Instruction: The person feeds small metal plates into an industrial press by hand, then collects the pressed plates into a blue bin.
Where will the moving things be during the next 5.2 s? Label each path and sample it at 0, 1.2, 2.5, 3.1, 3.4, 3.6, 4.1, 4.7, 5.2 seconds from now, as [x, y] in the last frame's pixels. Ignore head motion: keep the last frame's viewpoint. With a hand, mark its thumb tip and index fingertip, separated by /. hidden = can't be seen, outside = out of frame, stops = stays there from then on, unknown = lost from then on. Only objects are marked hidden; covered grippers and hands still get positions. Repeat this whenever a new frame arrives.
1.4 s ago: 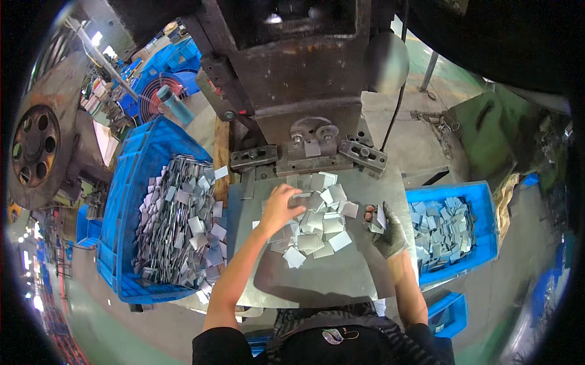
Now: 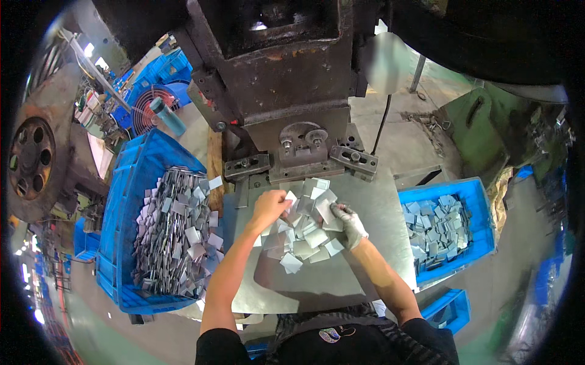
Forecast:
stack of small metal plates: [333, 222] [372, 235] [347, 223] [351, 232] [346, 233] [358, 234] [325, 192] [348, 216] [360, 228]
small square metal plate: [291, 198] [303, 156] [343, 204] hidden hidden hidden hidden hidden hidden
small square metal plate: hidden hidden hidden [301, 155] [299, 156] [301, 155] [301, 155] [346, 202] hidden
left hand: [290, 204]/[286, 203] [322, 242]/[323, 219] [279, 215]/[272, 207] [298, 158]/[302, 162] [294, 157]/[295, 163] [291, 194]/[285, 186] [274, 204]/[272, 200] [297, 158]/[300, 162] [288, 196]/[280, 189]
right hand: [334, 207]/[333, 207] [380, 218]/[374, 222] [351, 203]/[344, 204] [357, 214]/[345, 218] [353, 215]/[347, 219] [364, 217]/[358, 223] [328, 172]/[320, 177] [352, 195]/[343, 197] [366, 208]/[361, 215]

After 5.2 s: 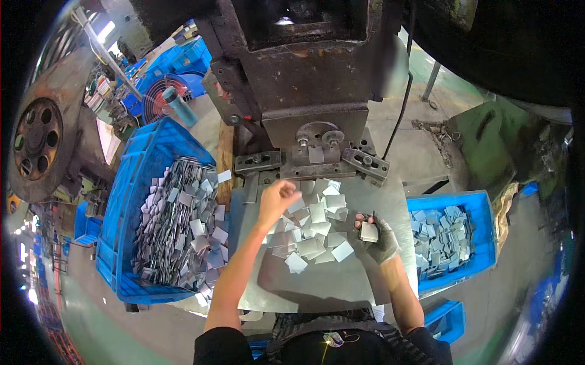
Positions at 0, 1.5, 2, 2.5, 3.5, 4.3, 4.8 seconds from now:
stack of small metal plates: [368, 233] [356, 221] [370, 230] [323, 174] [358, 234] [336, 244] [348, 225]
small square metal plate: [316, 154] [354, 197] hidden hidden hidden hidden hidden
small square metal plate: hidden [315, 156] [315, 156] [319, 155] [357, 219] hidden hidden
small square metal plate: hidden hidden hidden [296, 186] [311, 154] stops
left hand: [298, 195]/[291, 188] [304, 164]/[306, 169] [317, 220]/[316, 199] [288, 193]/[287, 190] [306, 156]/[307, 163] [310, 223]/[302, 199] [298, 216]/[292, 204]
right hand: [375, 213]/[370, 220] [363, 200]/[363, 200] [377, 211]/[372, 214] [322, 158]/[320, 160] [370, 212]/[360, 213] [336, 233]/[329, 230] [348, 206]/[342, 205]

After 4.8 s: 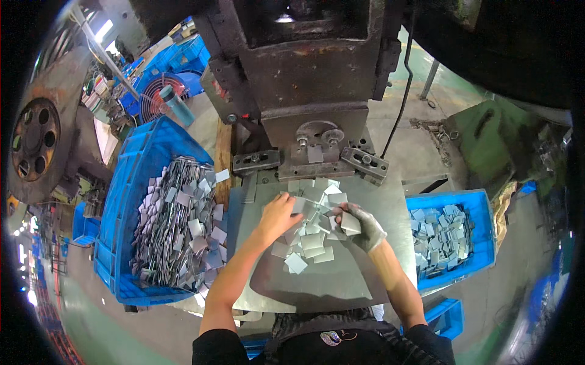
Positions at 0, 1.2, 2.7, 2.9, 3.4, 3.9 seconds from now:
small square metal plate: hidden [316, 156] [358, 201] [368, 216] [382, 236] [345, 200]
left hand: [300, 214]/[294, 202] [311, 157]/[314, 162] [308, 160]/[309, 164] [314, 157]/[315, 161] [297, 216]/[289, 206] [293, 222]/[287, 219]
right hand: [350, 205]/[344, 204] [440, 204]/[441, 198] [364, 204]/[360, 204] [374, 219]/[369, 218] [390, 226]/[384, 224] [353, 177]/[340, 181]

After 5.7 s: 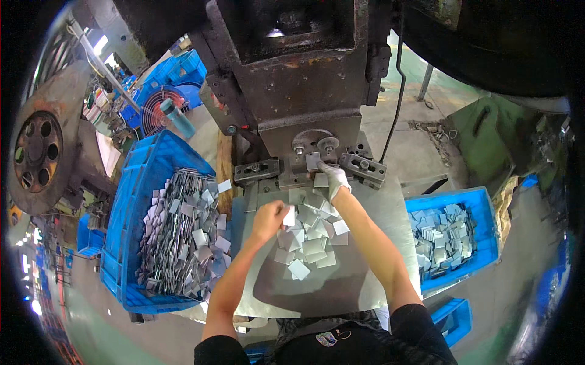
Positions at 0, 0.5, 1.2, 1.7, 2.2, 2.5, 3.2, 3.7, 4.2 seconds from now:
small square metal plate: [321, 180] [355, 230] hidden hidden hidden hidden hidden hidden hidden
small square metal plate: [314, 162] [351, 210] [359, 228] hidden hidden hidden hidden hidden hidden
small square metal plate: [289, 215] [309, 163] [309, 160] [349, 225] hidden hidden hidden hidden hidden
stack of small metal plates: hidden hidden [365, 237] [350, 233] [353, 209] [341, 230] [351, 239] [352, 235] [346, 234]
small square metal plate: hidden hidden hidden hidden [302, 205] [288, 202] [311, 162] [317, 167] [348, 240]
left hand: [288, 212]/[283, 213] [304, 166]/[306, 169] [305, 163]/[308, 166] [321, 203]/[322, 202] [301, 214]/[299, 199] [286, 209]/[280, 203] [308, 163]/[311, 167] [315, 175]/[318, 180] [283, 203]/[277, 201]
right hand: [320, 162]/[317, 164] [359, 210]/[350, 209] [367, 229]/[374, 227] [366, 214]/[348, 215] [355, 197]/[349, 193] [344, 216]/[335, 212] [360, 221]/[347, 222] [371, 214]/[350, 216] [363, 214]/[344, 215]

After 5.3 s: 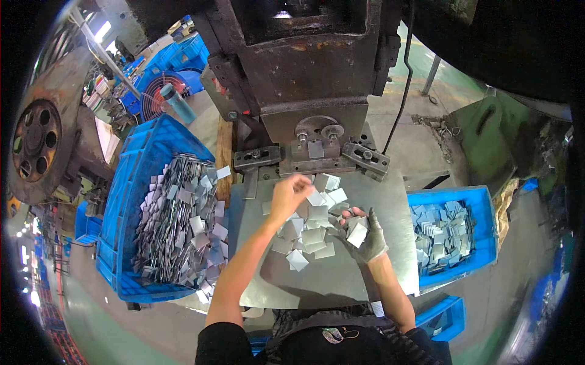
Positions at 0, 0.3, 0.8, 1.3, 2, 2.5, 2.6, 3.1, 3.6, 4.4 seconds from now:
stack of small metal plates: [356, 230] [356, 226] [327, 171] [361, 224] [361, 228] [324, 175] [336, 190] [363, 226] [359, 223] [354, 215]
small square metal plate: [315, 149] [315, 149] [324, 151] [363, 210] hidden hidden hidden hidden hidden hidden
small square metal plate: hidden hidden [302, 169] [316, 150] [313, 154] [319, 153] [328, 167] [363, 216] hidden hidden
small square metal plate: hidden hidden hidden hidden hidden [304, 166] [307, 158] [313, 150] [313, 151] [354, 196]
left hand: [311, 187]/[306, 183] [312, 218]/[311, 204] [294, 174]/[297, 179] [312, 151]/[315, 156] [310, 198]/[302, 195] [298, 167]/[301, 171] [303, 161]/[306, 164] [308, 152]/[309, 160] [303, 213]/[294, 192] [299, 213]/[294, 197]
right hand: [374, 210]/[356, 211] [371, 205]/[354, 204] [325, 154]/[320, 156] [369, 200]/[357, 204] [370, 206]/[366, 214] [325, 157]/[320, 160] [338, 168]/[332, 170] [371, 203]/[361, 208] [366, 199]/[362, 207] [368, 190]/[353, 193]

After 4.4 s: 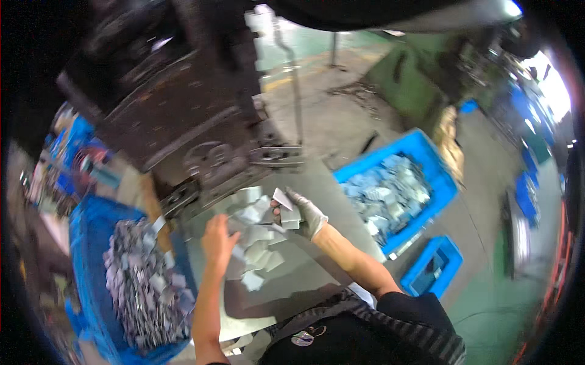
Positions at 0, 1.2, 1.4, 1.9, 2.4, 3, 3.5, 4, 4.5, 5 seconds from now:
small square metal plate: hidden [230, 170] [228, 170] [229, 170] [233, 169] [262, 226] [314, 221] [342, 217] [287, 203] [275, 203]
small square metal plate: hidden hidden hidden hidden [228, 214] [229, 174] [230, 167] [229, 169] [229, 169] [259, 186]
left hand: [241, 234]/[229, 221] [227, 174]/[231, 177] [226, 171]/[229, 176] [249, 225]/[236, 209] [224, 217]/[223, 217] [225, 176]/[230, 179] [228, 170]/[231, 172] [264, 219]/[255, 207] [251, 233]/[248, 226] [222, 184]/[225, 187]
right hand: [294, 187]/[281, 196] [343, 177]/[339, 174] [326, 192]/[320, 189] [322, 201]/[317, 201] [240, 171]/[238, 170] [273, 222]/[270, 218] [323, 206]/[323, 206] [346, 202]/[336, 206] [287, 183]/[280, 188] [268, 183]/[265, 185]

